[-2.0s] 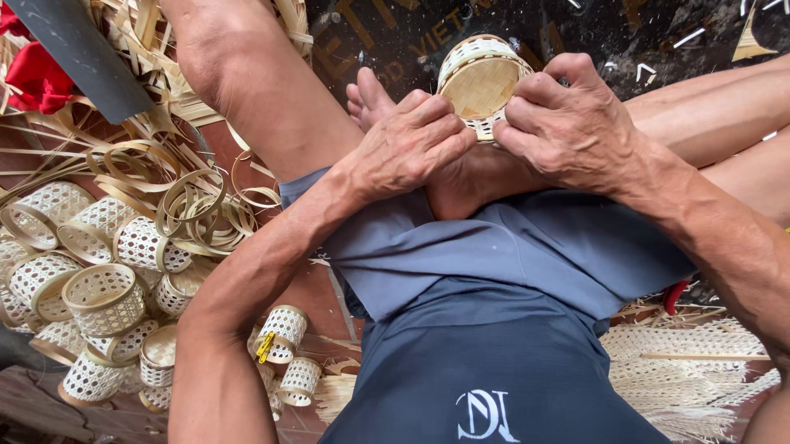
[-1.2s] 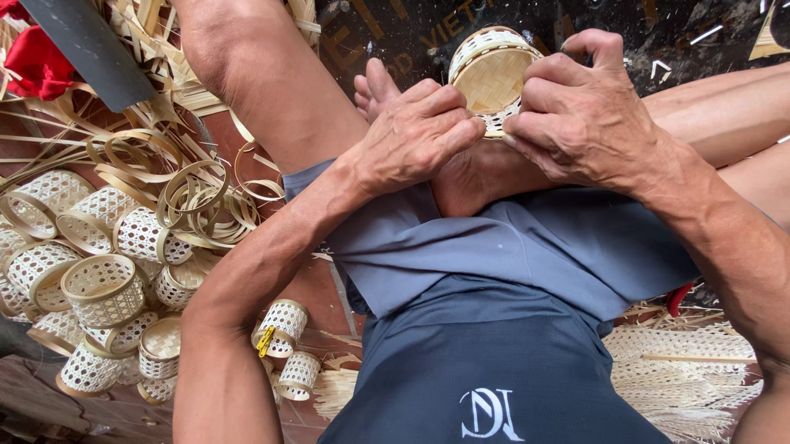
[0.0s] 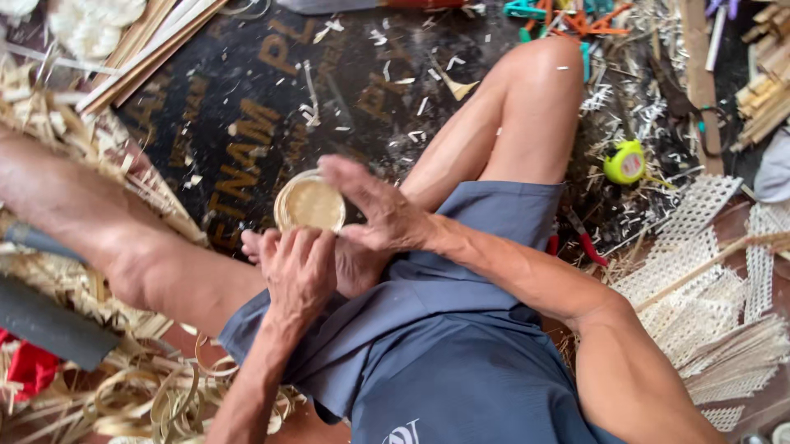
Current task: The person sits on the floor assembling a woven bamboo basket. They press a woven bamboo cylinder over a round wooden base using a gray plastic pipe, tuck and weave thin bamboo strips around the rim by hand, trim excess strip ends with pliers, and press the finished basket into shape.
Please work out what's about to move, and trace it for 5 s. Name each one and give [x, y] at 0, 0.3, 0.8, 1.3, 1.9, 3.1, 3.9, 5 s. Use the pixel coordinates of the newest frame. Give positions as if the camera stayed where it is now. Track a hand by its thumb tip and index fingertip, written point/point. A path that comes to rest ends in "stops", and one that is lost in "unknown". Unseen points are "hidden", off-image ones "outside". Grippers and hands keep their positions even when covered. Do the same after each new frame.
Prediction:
small woven bamboo basket: [310, 206] [326, 213] [303, 221] [303, 221] [303, 221] [312, 196] [299, 198] [299, 198]
thin bamboo rim strip: [309, 205] [325, 211] [289, 193] [293, 198] [297, 188] [226, 191] [320, 200] [336, 213]
red-handled cutting pliers: [573, 234] [573, 234] [570, 227] [481, 242] [438, 259] hidden hidden hidden
left hand: [330, 245]/[330, 236] [334, 254]/[332, 250] [343, 242]/[337, 233] [353, 244]/[346, 237] [353, 241]/[343, 234] [263, 262]/[253, 254] [212, 344]/[226, 334] [332, 234]/[326, 216]
right hand: [347, 229]/[329, 167] [359, 221]/[346, 164] [548, 240]/[580, 202] [480, 263]/[470, 213] [447, 274]/[420, 235] [327, 164]/[330, 161] [431, 102]/[409, 105] [368, 233]/[355, 224]

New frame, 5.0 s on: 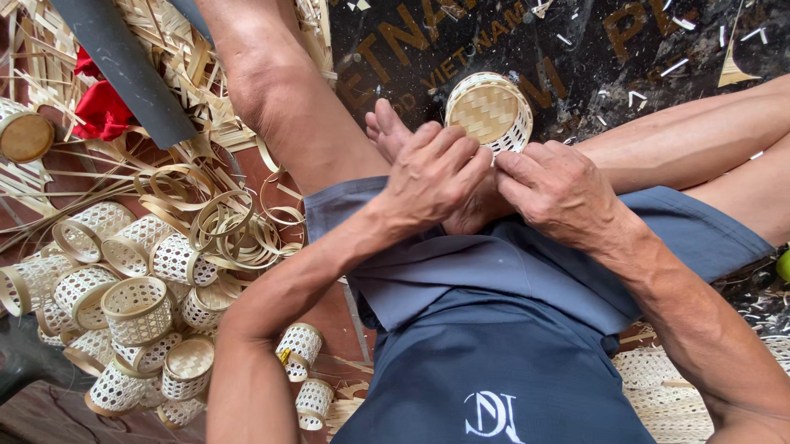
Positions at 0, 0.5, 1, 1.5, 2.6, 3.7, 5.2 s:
small woven bamboo basket: [489, 113] [489, 113] [489, 113] [489, 113] [491, 123] [490, 121] [471, 153]
thin bamboo rim strip: [494, 153] [516, 102] [516, 110] [524, 126] [529, 122] [503, 94] [497, 119]
left hand: [475, 173]/[482, 150] [466, 176]/[466, 167] [470, 173]/[468, 166] [463, 183]/[471, 160] [455, 179]/[474, 151] [455, 185]/[470, 163] [446, 212]/[476, 196]
right hand: [514, 195]/[506, 177] [518, 188]/[504, 172] [524, 188]/[510, 167] [510, 212]/[498, 192] [510, 208]/[506, 197] [494, 166]/[487, 150] [535, 141]/[540, 128]

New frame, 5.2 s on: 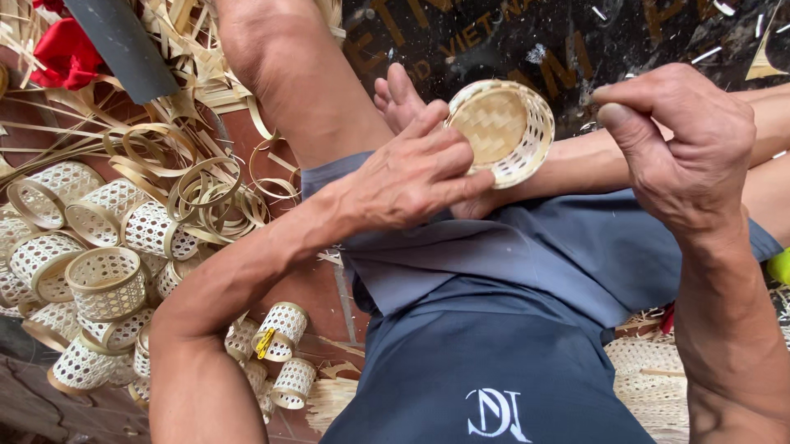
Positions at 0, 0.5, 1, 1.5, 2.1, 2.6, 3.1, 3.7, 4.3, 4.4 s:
small woven bamboo basket: [499, 132] [478, 174] [470, 176] [474, 178] [484, 169] [490, 173] [494, 251] [505, 294] [529, 313] [536, 318]
thin bamboo rim strip: [525, 96] [497, 139] hidden hidden hidden hidden hidden hidden hidden hidden
left hand: [458, 196]/[493, 181] [452, 228]/[478, 211] [448, 232]/[458, 215] [452, 232]/[457, 220] [460, 232]/[474, 213] [440, 212]/[452, 196] [467, 246]/[473, 216] [477, 300]/[481, 276] [473, 280]/[504, 262] [477, 294]/[510, 273]
right hand: [567, 124]/[575, 108] [506, 154]/[514, 138] [511, 228]/[495, 212] [517, 232]/[502, 221] [512, 233]/[493, 214] [517, 232]/[497, 210] [528, 235]/[539, 208] [568, 291]/[558, 267] [589, 294]/[579, 261] [596, 311]/[584, 272]

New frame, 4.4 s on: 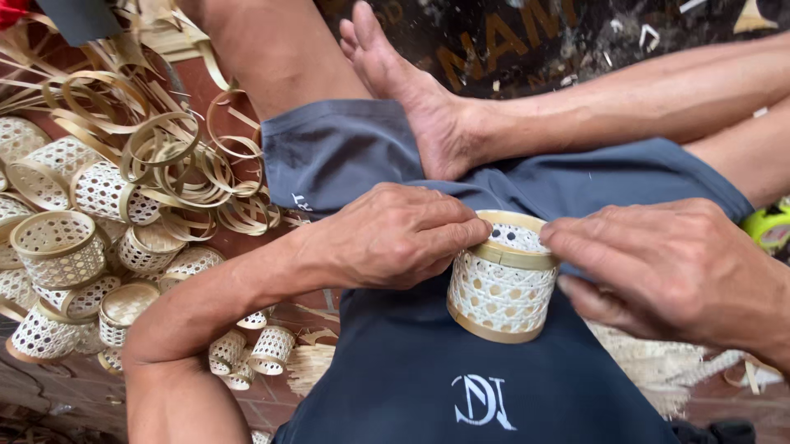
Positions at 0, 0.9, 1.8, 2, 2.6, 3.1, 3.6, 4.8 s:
small woven bamboo basket: [504, 275] [516, 283] [523, 280] [502, 278] [504, 231] [496, 247] [501, 249] [467, 222]
left hand: [447, 253]/[480, 230] [463, 252]/[496, 226] [481, 255]/[508, 214] [463, 242]/[482, 224] [478, 264]/[503, 239] [452, 278]/[485, 243] [452, 295]/[485, 256] [468, 270]/[469, 176]
right hand: [565, 267]/[555, 227] [585, 264]/[576, 231] [597, 261]/[597, 234] [568, 240]/[559, 216] [580, 258]/[573, 220] [571, 286]/[541, 242] [562, 297]/[554, 262] [431, 260]/[444, 262]

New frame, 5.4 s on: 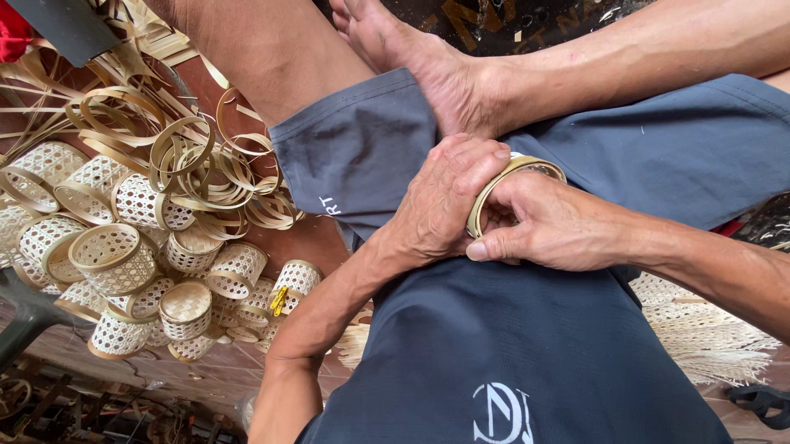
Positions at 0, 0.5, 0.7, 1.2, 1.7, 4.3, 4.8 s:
small woven bamboo basket: [512, 197] [501, 178] [515, 158] [518, 151] [517, 3] outside [505, 56]
left hand: [505, 213]/[499, 157] [505, 246]/[483, 117] [521, 229]/[500, 93] [516, 217]/[518, 65] [514, 65]/outside unknown
right hand: [468, 254]/[486, 241] [537, 144]/[568, 130] [538, 130]/[551, 134] [561, 106]/[580, 82] outside outside [532, 122]/[563, 87]

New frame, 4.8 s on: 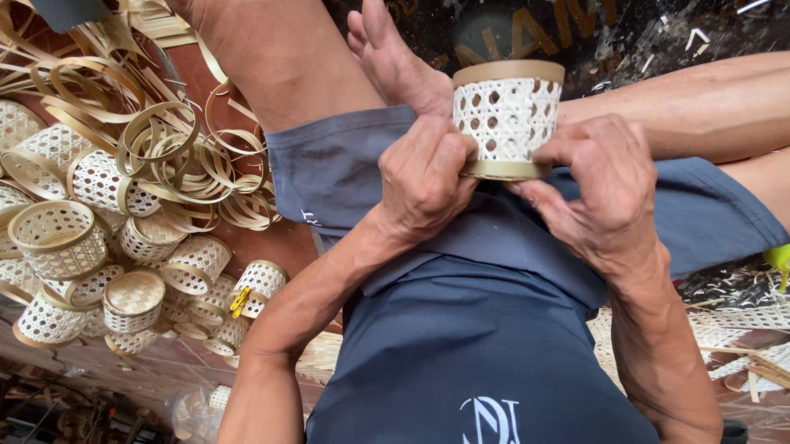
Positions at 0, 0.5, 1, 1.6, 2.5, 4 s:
small woven bamboo basket: [507, 120] [504, 121] [505, 95] [497, 94] [494, 110] [436, 148]
left hand: [477, 158]/[465, 153] [474, 156]/[474, 153] [485, 131]/[446, 105] [461, 108]/[453, 71] [443, 154]/[454, 96] [378, 139]/[390, 181]
right hand: [521, 180]/[554, 159] [518, 183]/[547, 157] [534, 143]/[566, 105] [557, 84]/[560, 67] [549, 115]/[563, 95] [477, 131]/[481, 82]

